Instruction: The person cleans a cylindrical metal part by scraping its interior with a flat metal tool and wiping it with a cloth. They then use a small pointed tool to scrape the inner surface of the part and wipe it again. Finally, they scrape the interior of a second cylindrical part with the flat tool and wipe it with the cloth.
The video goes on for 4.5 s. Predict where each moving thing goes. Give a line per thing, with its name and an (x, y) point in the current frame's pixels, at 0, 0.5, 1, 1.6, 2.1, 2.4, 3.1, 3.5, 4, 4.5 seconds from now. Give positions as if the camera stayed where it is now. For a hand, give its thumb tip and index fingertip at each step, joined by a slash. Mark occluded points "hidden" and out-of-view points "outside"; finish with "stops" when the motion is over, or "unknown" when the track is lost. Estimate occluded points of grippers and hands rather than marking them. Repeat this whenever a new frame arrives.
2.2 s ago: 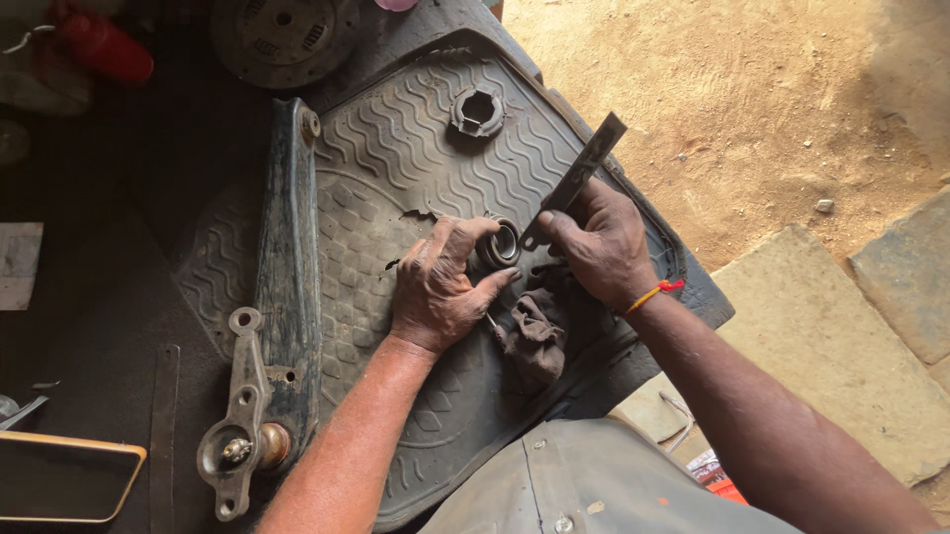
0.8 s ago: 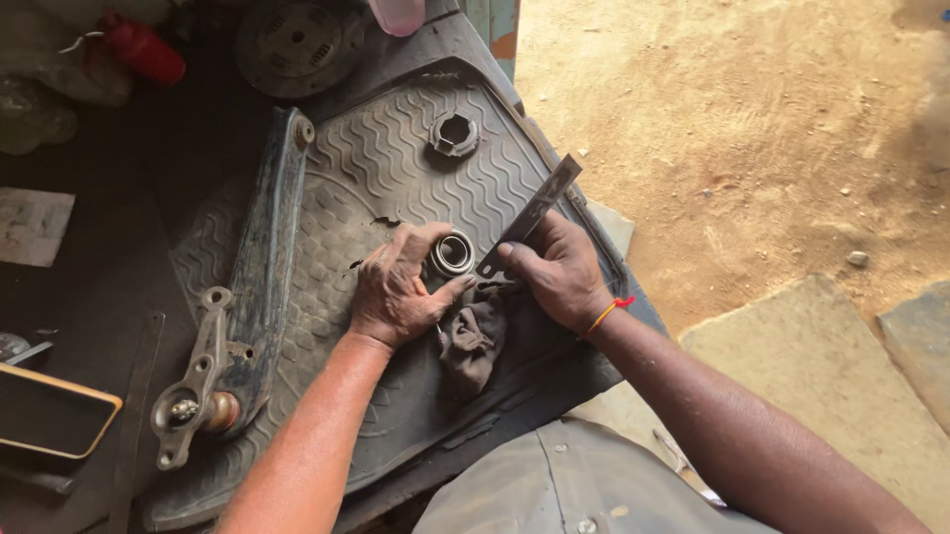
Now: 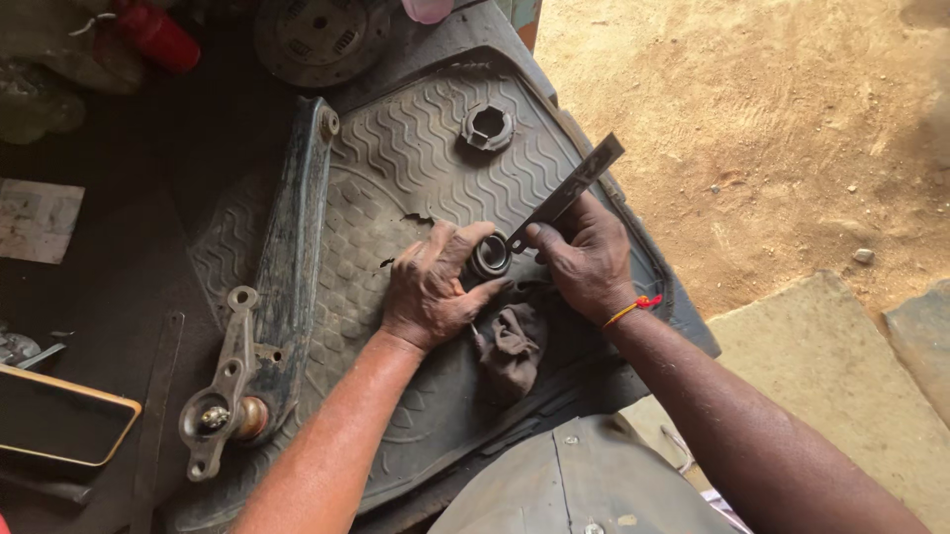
cylindrical metal bearing: (488, 257) (477, 251) (477, 250) (476, 248) (477, 249) (465, 253) (477, 250) (480, 246) (479, 238) (451, 204)
short flat metal scraper blade: (566, 193) (554, 209) (560, 216) (458, 174) stops
dirty brown cloth rag: (512, 344) (512, 344) (512, 344) (512, 344) (570, 274) (494, 234) (512, 225) (509, 215) (544, 287) (462, 309)
left hand: (502, 283)/(489, 224) (496, 280)/(476, 226) (494, 276)/(478, 230) (501, 273)/(475, 219) (496, 278)/(476, 219) (491, 274)/(470, 217) (502, 274)/(482, 216) (504, 270)/(486, 211) (500, 260)/(474, 211) (481, 229)/(447, 181)
right hand: (532, 229)/(537, 213) (523, 245)/(525, 233) (523, 244)/(527, 229) (485, 182)/(504, 155) (539, 271)/(544, 252) (480, 236)/(490, 203) (497, 237)/(494, 213) (507, 241)/(502, 226) (566, 307)/(562, 288) (486, 362)/(460, 321)

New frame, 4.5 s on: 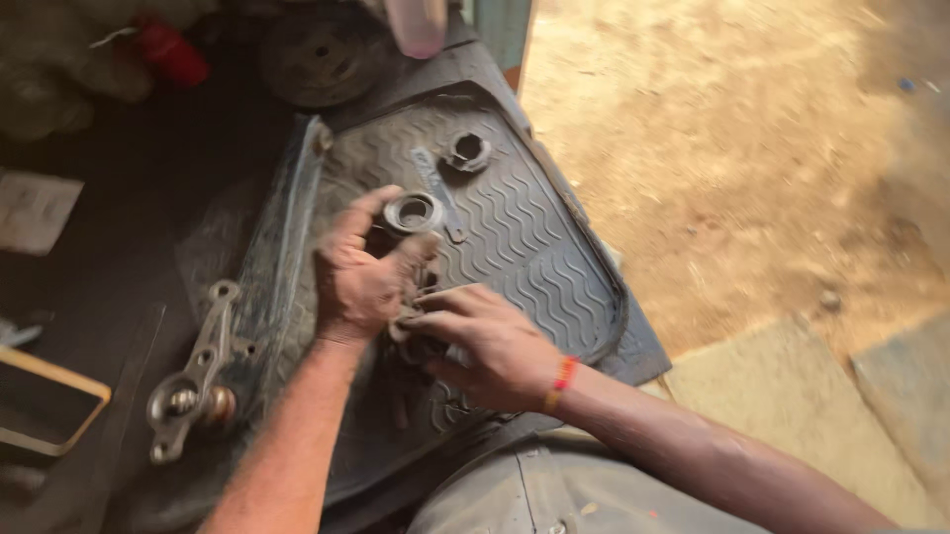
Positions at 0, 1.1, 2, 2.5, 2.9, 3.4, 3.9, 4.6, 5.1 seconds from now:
cylindrical metal bearing: (410, 217) (484, 263) (484, 263) (484, 263) (484, 263) (484, 263) (494, 268) (488, 300) (476, 288)
short flat metal scraper blade: (439, 194) (439, 194) (439, 194) (439, 194) (439, 194) (439, 194) (439, 194) (436, 195) (506, 218)
dirty brown cloth rag: (417, 316) (354, 286) (352, 280) (323, 292) stops
left hand: (437, 242)/(408, 196) (382, 316)/(347, 297) (376, 286)/(319, 254) (371, 328)/(318, 276) (368, 311)/(322, 262) (387, 294)/(353, 246) (453, 280)/(466, 260) (473, 292)/(466, 276) (492, 318)/(451, 264)
right hand: (434, 365)/(412, 325) (542, 298)/(512, 273) (485, 321)/(438, 315) (519, 355)/(515, 320) (522, 347)/(517, 317) (473, 306)/(478, 222) (485, 308)/(492, 226) (435, 232)/(461, 207) (533, 245)/(527, 231)

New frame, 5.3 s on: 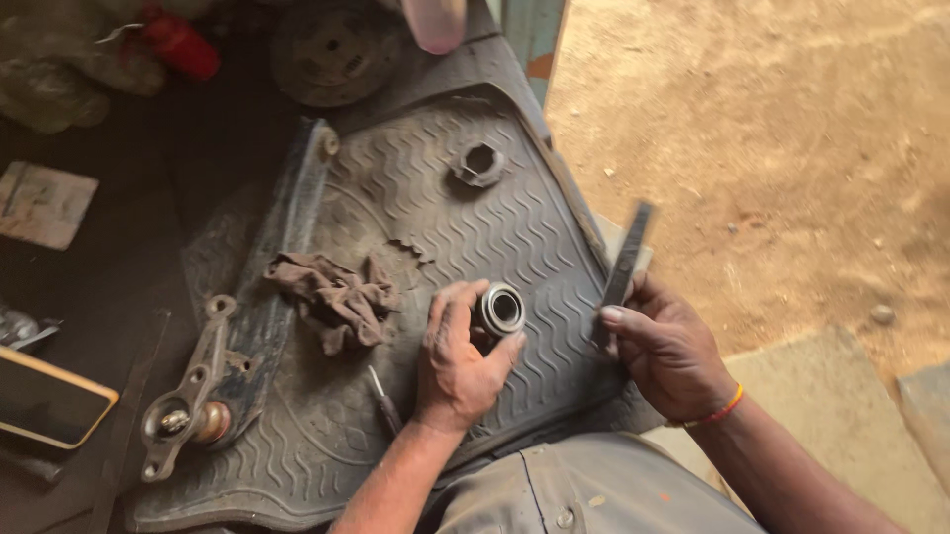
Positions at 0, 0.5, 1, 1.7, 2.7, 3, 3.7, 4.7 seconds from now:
cylindrical metal bearing: (499, 310) (513, 314) (510, 316) (507, 308) (516, 307) stops
short flat metal scraper blade: (623, 271) (617, 310) (666, 315) (596, 301) (551, 294) (544, 303) (546, 327) (538, 334)
left hand: (517, 337)/(482, 281) (528, 339)/(505, 284) (522, 327)/(499, 280) (505, 305)/(498, 275) (510, 300)/(506, 273) (515, 305)/(509, 277) (522, 305)/(516, 280) (519, 306)/(518, 281)
right hand: (607, 311)/(604, 290) (574, 330)/(580, 318) (616, 321)/(613, 309) (600, 308)/(591, 292) (570, 302)/(546, 281) (570, 312)/(557, 292) (557, 327)/(577, 330) (570, 332)/(572, 329)

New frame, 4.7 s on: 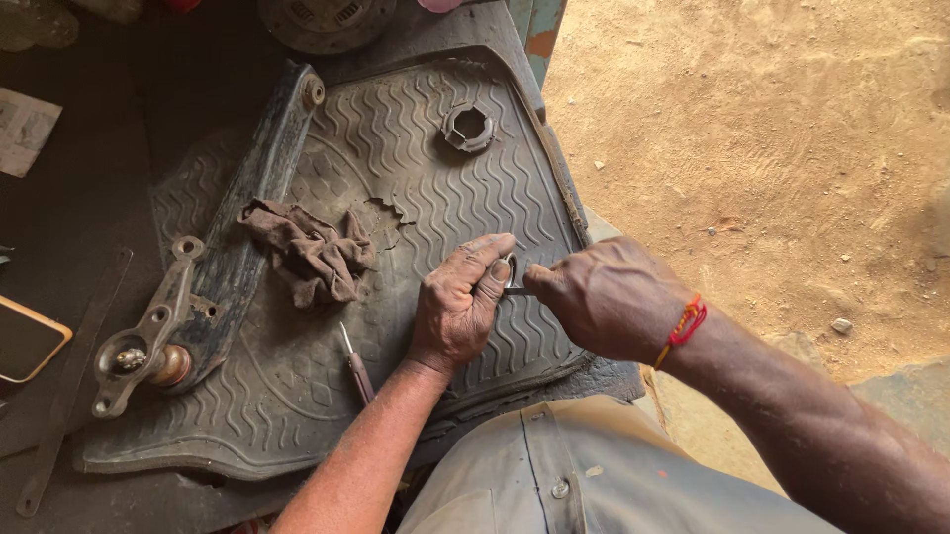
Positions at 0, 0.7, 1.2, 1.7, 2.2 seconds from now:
short flat metal scraper blade: (521, 291) (561, 269) (563, 257) (567, 252) (623, 271)
left hand: (505, 264)/(506, 240) (522, 285)/(501, 229) (518, 290)/(502, 234) (517, 291)/(486, 234) (519, 294)/(485, 244)
right hand: (553, 296)/(555, 293) (576, 287)/(570, 246) (579, 282)/(559, 271) (563, 281)/(567, 274) (575, 279)/(588, 264)

